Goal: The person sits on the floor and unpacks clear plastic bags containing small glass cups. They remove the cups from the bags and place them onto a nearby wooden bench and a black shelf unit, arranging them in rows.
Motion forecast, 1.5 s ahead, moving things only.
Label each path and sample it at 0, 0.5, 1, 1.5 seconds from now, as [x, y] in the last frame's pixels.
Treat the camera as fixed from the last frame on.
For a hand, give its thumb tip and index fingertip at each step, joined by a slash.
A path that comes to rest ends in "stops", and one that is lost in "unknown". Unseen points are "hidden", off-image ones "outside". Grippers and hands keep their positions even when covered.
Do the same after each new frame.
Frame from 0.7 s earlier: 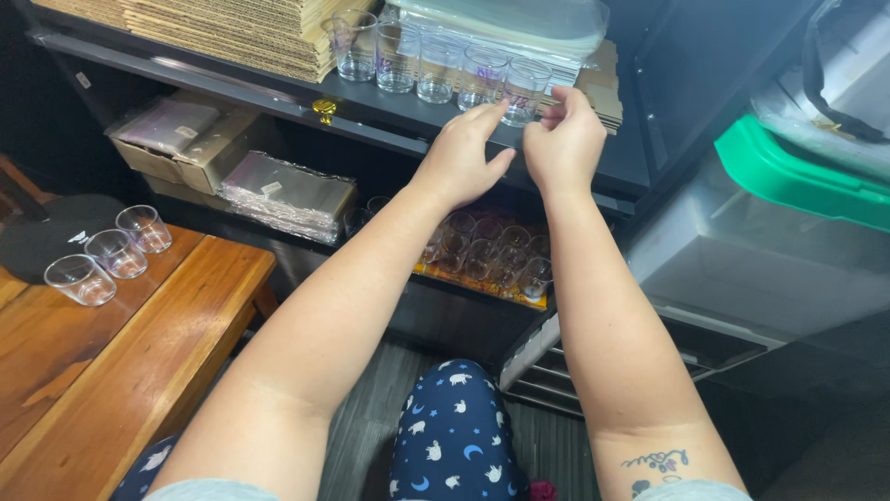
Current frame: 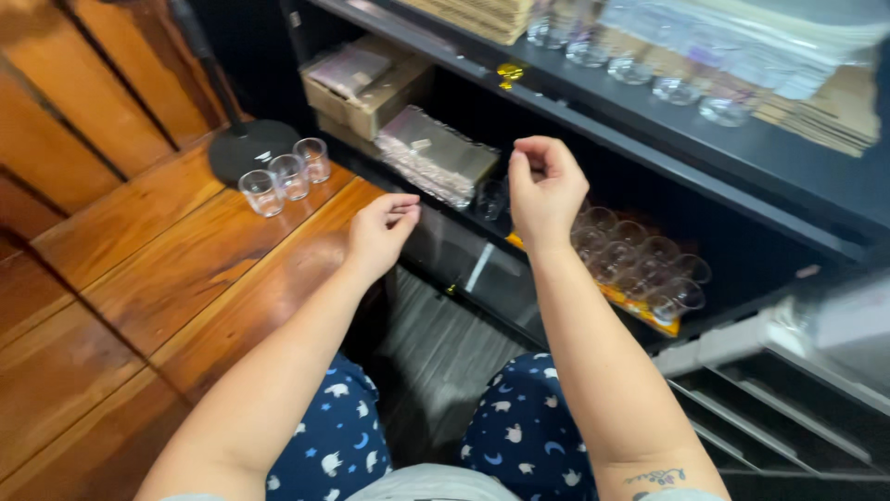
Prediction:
left hand: [415, 213]/[416, 197] [263, 214]/[250, 202] [261, 210]/[229, 184] [263, 209]/[248, 187]
right hand: [521, 152]/[520, 141] [356, 207]/[355, 196] [272, 221]/[290, 199] [260, 222]/[269, 190]

